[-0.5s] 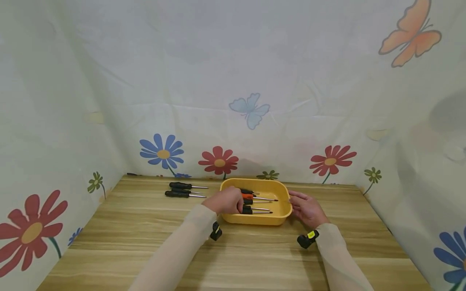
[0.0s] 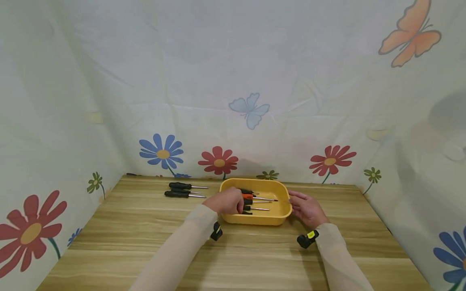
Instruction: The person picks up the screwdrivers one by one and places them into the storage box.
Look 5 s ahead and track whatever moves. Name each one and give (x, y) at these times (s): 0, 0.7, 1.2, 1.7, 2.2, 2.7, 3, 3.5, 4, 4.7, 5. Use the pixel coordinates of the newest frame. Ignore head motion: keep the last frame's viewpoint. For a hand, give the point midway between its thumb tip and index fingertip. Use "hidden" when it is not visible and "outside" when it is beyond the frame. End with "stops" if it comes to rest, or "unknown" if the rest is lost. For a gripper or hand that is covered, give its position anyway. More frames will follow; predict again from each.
left hand: (236, 212) (236, 210) (230, 199) (219, 189) (200, 184) (185, 184) (178, 187) (174, 190) (173, 193) (173, 195) (173, 196)

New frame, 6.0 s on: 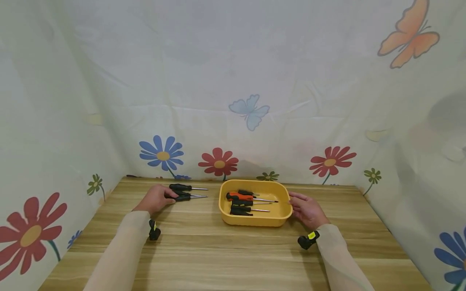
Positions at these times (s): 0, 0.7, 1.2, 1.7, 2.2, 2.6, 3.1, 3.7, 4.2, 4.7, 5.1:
thick black-handled screwdriver: (186, 197) (186, 198) (186, 199) (188, 199) (190, 197) (191, 193) (197, 187) (210, 186) (221, 188) (233, 192) (240, 198)
left hand: (174, 198) (174, 199) (174, 199) (176, 199) (178, 194) (179, 190) (183, 186) (194, 185) (205, 186) (216, 189) (224, 192)

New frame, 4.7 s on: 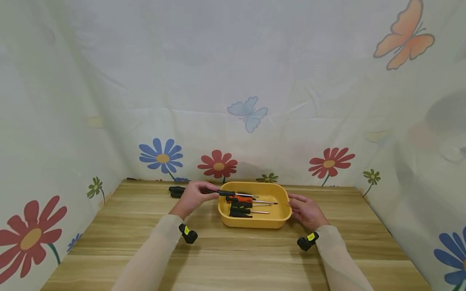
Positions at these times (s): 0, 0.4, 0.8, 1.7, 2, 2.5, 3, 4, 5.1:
thick black-handled screwdriver: (232, 194) (238, 199) (244, 204) (250, 208) stops
left hand: (216, 191) (223, 194) (230, 199) (237, 204) (237, 207) (236, 209) (236, 208) (236, 207) (221, 188)

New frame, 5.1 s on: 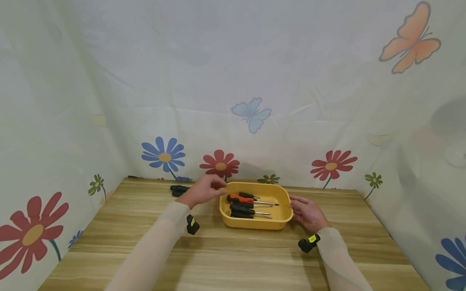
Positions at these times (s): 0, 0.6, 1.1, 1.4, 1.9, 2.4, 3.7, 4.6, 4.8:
slim black-handled screwdriver: (177, 195) (177, 195) (177, 195) (177, 195) (177, 195) (177, 195) (191, 197) stops
left hand: (223, 188) (208, 183) (196, 183) (190, 185) (182, 189) (180, 191) (181, 197) stops

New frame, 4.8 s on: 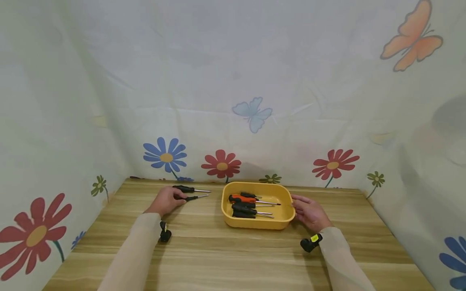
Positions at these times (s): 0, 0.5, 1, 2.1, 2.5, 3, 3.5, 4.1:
slim black-handled screwdriver: (193, 198) (193, 198) (194, 195) (204, 186) (211, 186) (223, 187) (234, 191) (243, 195)
left hand: (183, 198) (184, 198) (185, 196) (194, 186) (201, 185) (212, 185) (223, 189) (232, 193)

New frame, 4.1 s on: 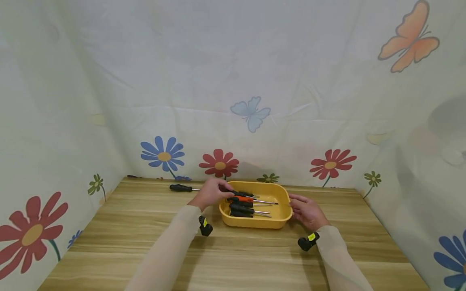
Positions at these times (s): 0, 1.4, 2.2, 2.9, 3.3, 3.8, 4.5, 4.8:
slim black-handled screwdriver: (241, 195) (248, 205) stops
left hand: (230, 192) (237, 200) (237, 201) (236, 196) (231, 191) (217, 185) (194, 181) (188, 182)

